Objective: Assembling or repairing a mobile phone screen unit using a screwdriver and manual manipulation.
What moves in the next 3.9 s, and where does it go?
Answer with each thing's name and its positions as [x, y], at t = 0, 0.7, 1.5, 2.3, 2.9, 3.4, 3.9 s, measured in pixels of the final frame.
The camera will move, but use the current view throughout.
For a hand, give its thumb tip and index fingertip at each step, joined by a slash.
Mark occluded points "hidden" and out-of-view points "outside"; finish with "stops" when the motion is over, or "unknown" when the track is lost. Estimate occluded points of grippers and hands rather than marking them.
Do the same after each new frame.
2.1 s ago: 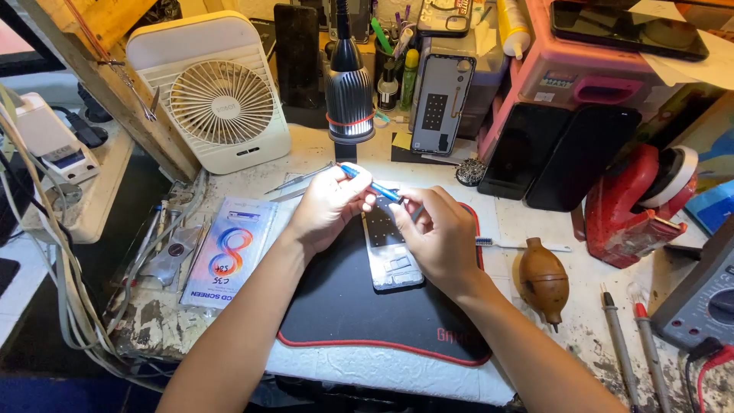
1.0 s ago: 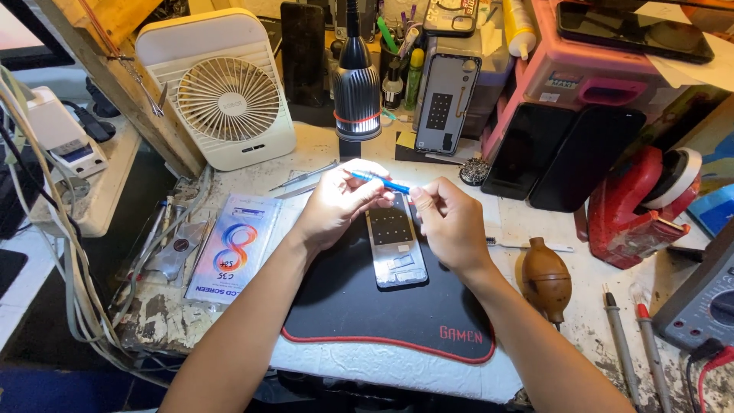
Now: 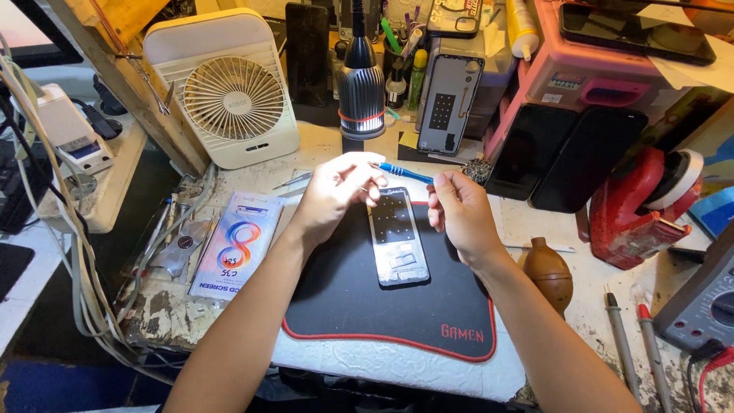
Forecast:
left hand: [372, 165]/[384, 162] [371, 164]/[374, 165] [348, 156]/[359, 165] [352, 175]/[354, 181] [350, 177]/[351, 184] [348, 176]/[349, 184] [354, 171]/[356, 176]
right hand: [440, 174]/[428, 191] [417, 182]/[408, 212] [436, 174]/[440, 177] outside [414, 18]/[400, 15] [386, 36]/[379, 22] [402, 172]/[414, 161]

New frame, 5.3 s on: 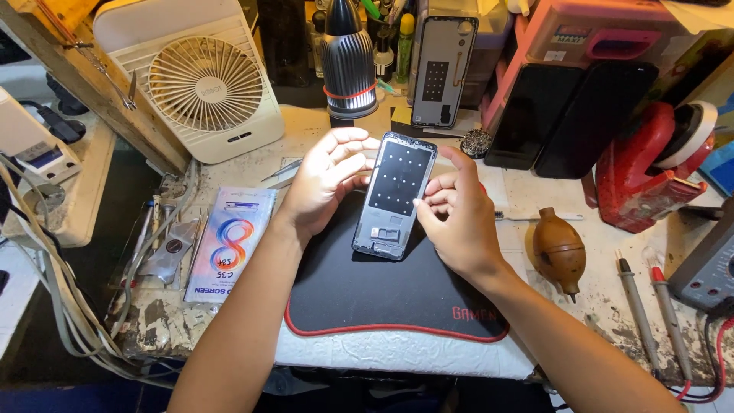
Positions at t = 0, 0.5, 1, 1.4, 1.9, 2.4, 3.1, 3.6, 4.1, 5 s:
phone frame with dotted black panel: [395, 196] [383, 223] [384, 231] [384, 231] [384, 231] [384, 231] [384, 231] [392, 235] [390, 244] [396, 259]
thin metal scraping tool: hidden hidden hidden hidden hidden outside [395, 226] [350, 181] [347, 187] [357, 248]
left hand: [365, 154]/[367, 132] [368, 173]/[367, 156] [361, 169]/[364, 160] [365, 173]/[370, 171] [368, 177]/[372, 174] [344, 156]/[352, 149] [382, 233]/[394, 237] [350, 181]/[359, 190] [344, 194]/[350, 198] [351, 248]/[350, 248]
right hand: [424, 204]/[444, 148] [410, 211]/[416, 167] outside outside outside outside [408, 218]/[403, 222] [429, 273]/[382, 234] [419, 276]/[367, 230] [400, 289]/[394, 233]

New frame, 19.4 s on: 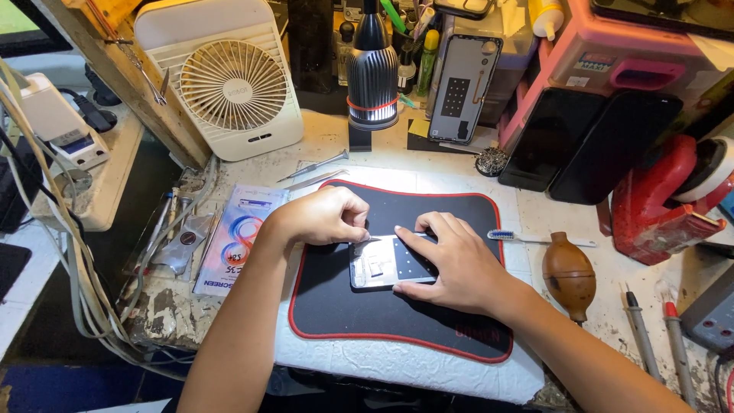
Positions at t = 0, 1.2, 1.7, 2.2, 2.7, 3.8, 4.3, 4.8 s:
left hand: [358, 237]/[355, 241] [373, 235]/[376, 234] stops

